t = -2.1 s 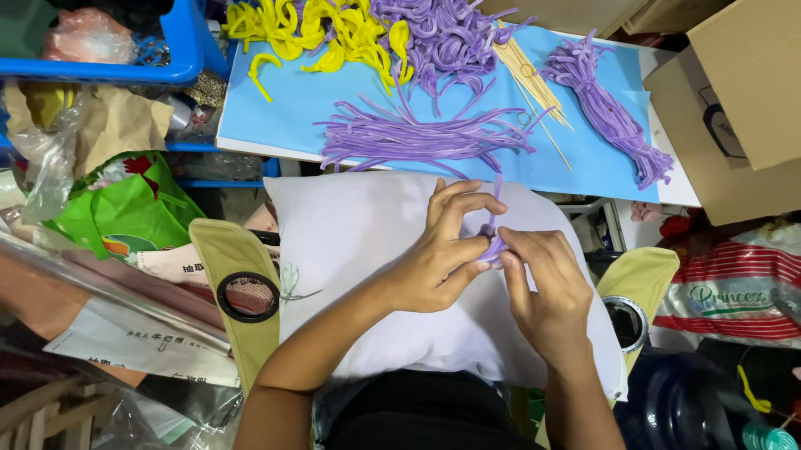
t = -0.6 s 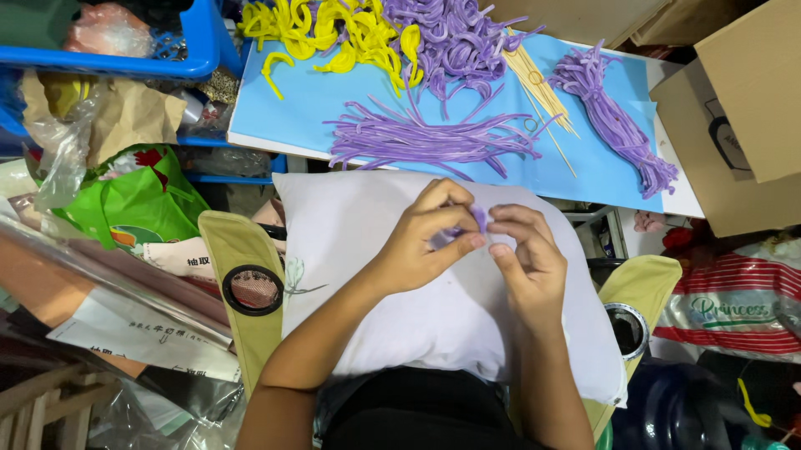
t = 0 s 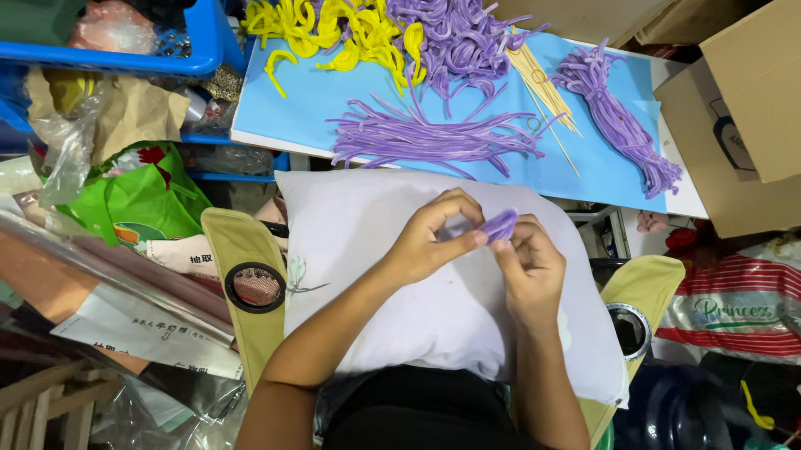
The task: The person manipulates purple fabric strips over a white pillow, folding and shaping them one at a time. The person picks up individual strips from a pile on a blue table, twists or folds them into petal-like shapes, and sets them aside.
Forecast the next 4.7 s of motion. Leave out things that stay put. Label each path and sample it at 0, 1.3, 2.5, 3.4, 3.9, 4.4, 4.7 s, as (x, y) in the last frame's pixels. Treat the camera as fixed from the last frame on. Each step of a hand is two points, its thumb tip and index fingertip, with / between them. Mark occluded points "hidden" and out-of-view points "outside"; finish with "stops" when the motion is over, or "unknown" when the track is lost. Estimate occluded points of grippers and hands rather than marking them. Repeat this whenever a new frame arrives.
purple pipe-cleaner petal: (498, 226) (496, 235) (493, 238) (507, 252) (504, 248) (500, 251) (496, 248)
left hand: (485, 237)/(481, 229) (489, 253)/(477, 250) (499, 255)/(485, 255) (491, 266)/(486, 272) (493, 266)/(491, 260) (488, 268)/(481, 268) (486, 257)/(480, 255)
right hand: (497, 241)/(497, 242) (495, 252)/(495, 253) (486, 261)/(493, 257) (503, 277)/(504, 274) (496, 270)/(496, 259) (484, 270)/(489, 271) (484, 270)/(491, 271)

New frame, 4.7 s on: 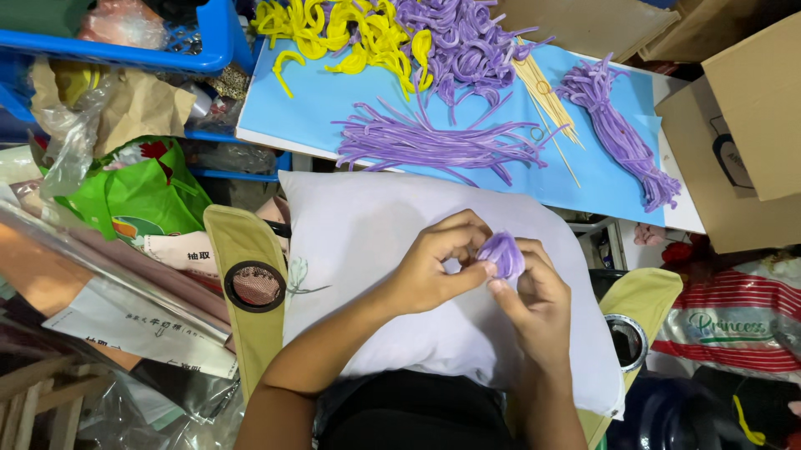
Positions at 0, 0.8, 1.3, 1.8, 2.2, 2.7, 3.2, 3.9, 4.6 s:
purple pipe-cleaner petal: (501, 255) (499, 255) (485, 242) (513, 233) (508, 238) (480, 279) (474, 290) (471, 279) (470, 290)
left hand: (490, 264)/(485, 261) (489, 267)/(485, 264) (491, 250)/(488, 250) (500, 243)/(527, 237) (513, 272)/(521, 252) (481, 268)/(458, 287) (484, 263)/(448, 289) (473, 251)/(444, 279) (477, 262)/(443, 287)
right hand: (488, 277)/(495, 278) (500, 279)/(499, 277) (487, 272)/(491, 260) (528, 256)/(525, 224) (504, 258)/(509, 250) (493, 282)/(489, 265) (490, 286)/(481, 300) (487, 287)/(482, 278) (494, 295)/(479, 288)

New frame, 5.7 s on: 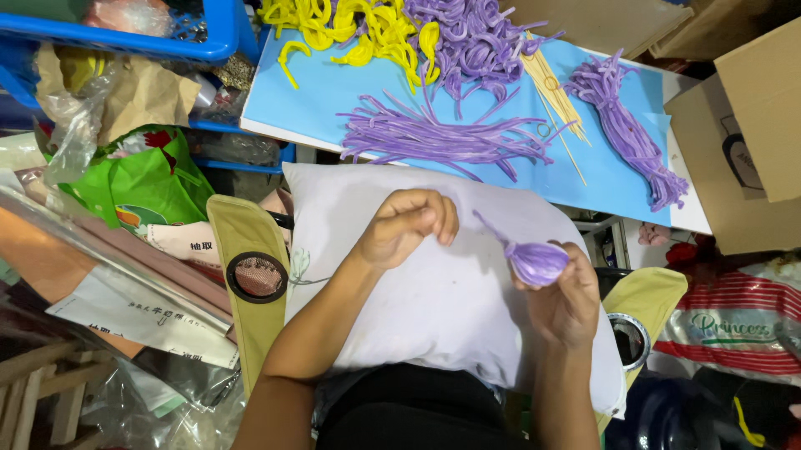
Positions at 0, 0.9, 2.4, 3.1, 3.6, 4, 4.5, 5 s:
purple pipe-cleaner petal: (536, 261) (507, 258) (496, 258) (495, 254) (494, 253) (495, 251) (502, 257) (500, 263)
left hand: (432, 212)/(436, 232) (483, 259)/(474, 266) (481, 258)/(466, 264) (481, 261)/(480, 258) (480, 259)/(481, 259) (477, 258)/(479, 268) (482, 264)/(486, 275) (481, 266)/(483, 275)
right hand: (571, 263)/(556, 266) (534, 247)/(521, 258) (513, 262)/(501, 250) (516, 264)/(516, 265) (506, 264)/(506, 266) (517, 285)/(533, 259) (524, 283)/(557, 230) (530, 276)/(520, 240)

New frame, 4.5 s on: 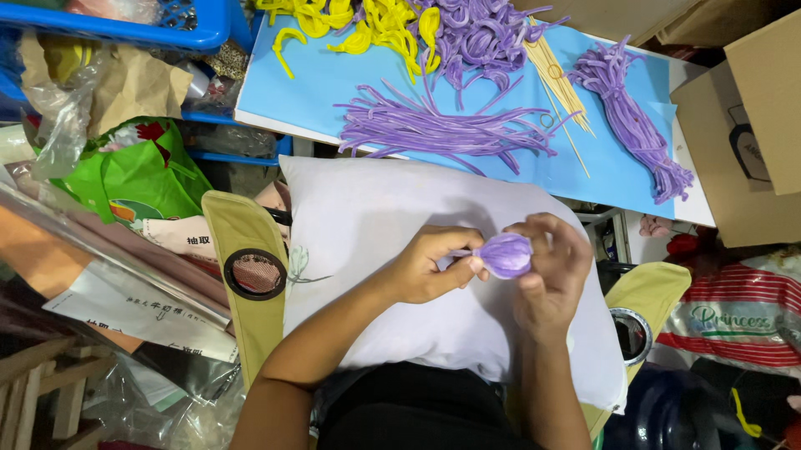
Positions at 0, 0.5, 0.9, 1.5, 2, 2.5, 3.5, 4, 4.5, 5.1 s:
purple pipe-cleaner petal: (504, 254) (502, 260) (494, 245) (526, 100) hidden hidden hidden hidden hidden hidden
small bunch of purple pipe cleaners: hidden hidden hidden hidden hidden hidden (472, 103) (626, 65) (708, 112) (546, 99)
left hand: (484, 261)/(488, 273) (483, 263)/(485, 272) (470, 248)/(469, 259) (458, 187)/(460, 196) (455, 197)/(455, 206) (457, 199)/(458, 208) (457, 146)/(436, 110) (444, 166)/(437, 126) (446, 167)/(438, 125) (524, 97)/(558, 79)
right hand: (528, 280)/(562, 225) (533, 272)/(523, 235) (513, 248)/(502, 228) (531, 102)/(536, 101) (469, 73)/(470, 65) (433, 115)/(433, 101) (465, 89)/(460, 97) (637, 51)/(622, 61) (772, 112)/(750, 107) (526, 118)/(515, 135)

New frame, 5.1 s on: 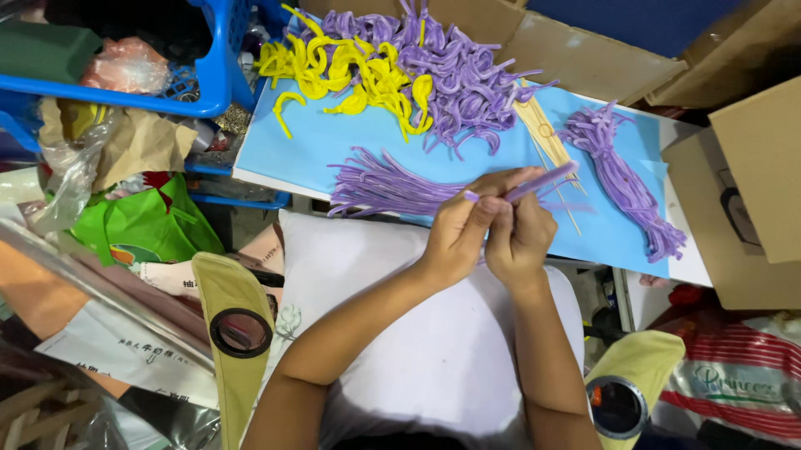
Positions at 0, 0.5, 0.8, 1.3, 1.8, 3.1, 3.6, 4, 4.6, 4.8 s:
small bunch of purple pipe cleaners: (523, 189) (482, 308) (478, 372) (464, 424) (488, 404) (395, 274) (485, 279) (427, 385) (477, 321) (491, 303)
left hand: (499, 193)/(531, 176) (480, 281)/(498, 315) (518, 318)/(499, 356) (514, 413)/(521, 427) (502, 337)/(520, 374) (293, 262)/(329, 248) (482, 292)/(485, 308) (493, 353)/(481, 384) (505, 292)/(507, 279) (500, 285)/(497, 296)
right hand: (506, 202)/(497, 214) (481, 308)/(478, 315) (522, 332)/(526, 315) (540, 387)/(546, 381) (557, 339)/(507, 303) (497, 303)/(490, 312) (508, 294)/(516, 320) (506, 348)/(508, 311) (515, 287)/(516, 297) (516, 282)/(531, 267)

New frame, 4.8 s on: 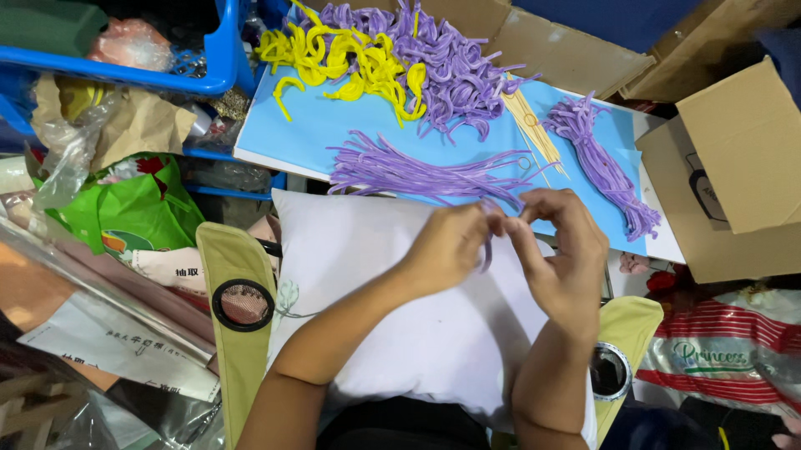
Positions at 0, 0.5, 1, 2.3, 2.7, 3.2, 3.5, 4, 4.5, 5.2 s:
small bunch of purple pipe cleaners: (487, 241) (434, 218) (430, 236) (413, 261) (427, 262) (442, 280) (423, 250) (416, 251) (416, 257) (449, 253)
left hand: (494, 228)/(492, 239) (415, 150)/(429, 171) (404, 151)/(405, 171) (396, 221)/(417, 250) (411, 227)/(428, 255) (445, 230)/(445, 264) (414, 219)/(426, 250) (387, 197)/(409, 226) (383, 188)/(406, 218) (417, 200)/(431, 228)
right hand: (510, 216)/(523, 201) (428, 270)/(425, 259) (434, 283)/(443, 280) (438, 299)/(428, 320) (453, 301)/(440, 327) (449, 306)/(445, 337) (449, 304)/(443, 299) (436, 287)/(432, 293) (433, 289)/(420, 310) (495, 271)/(488, 271)

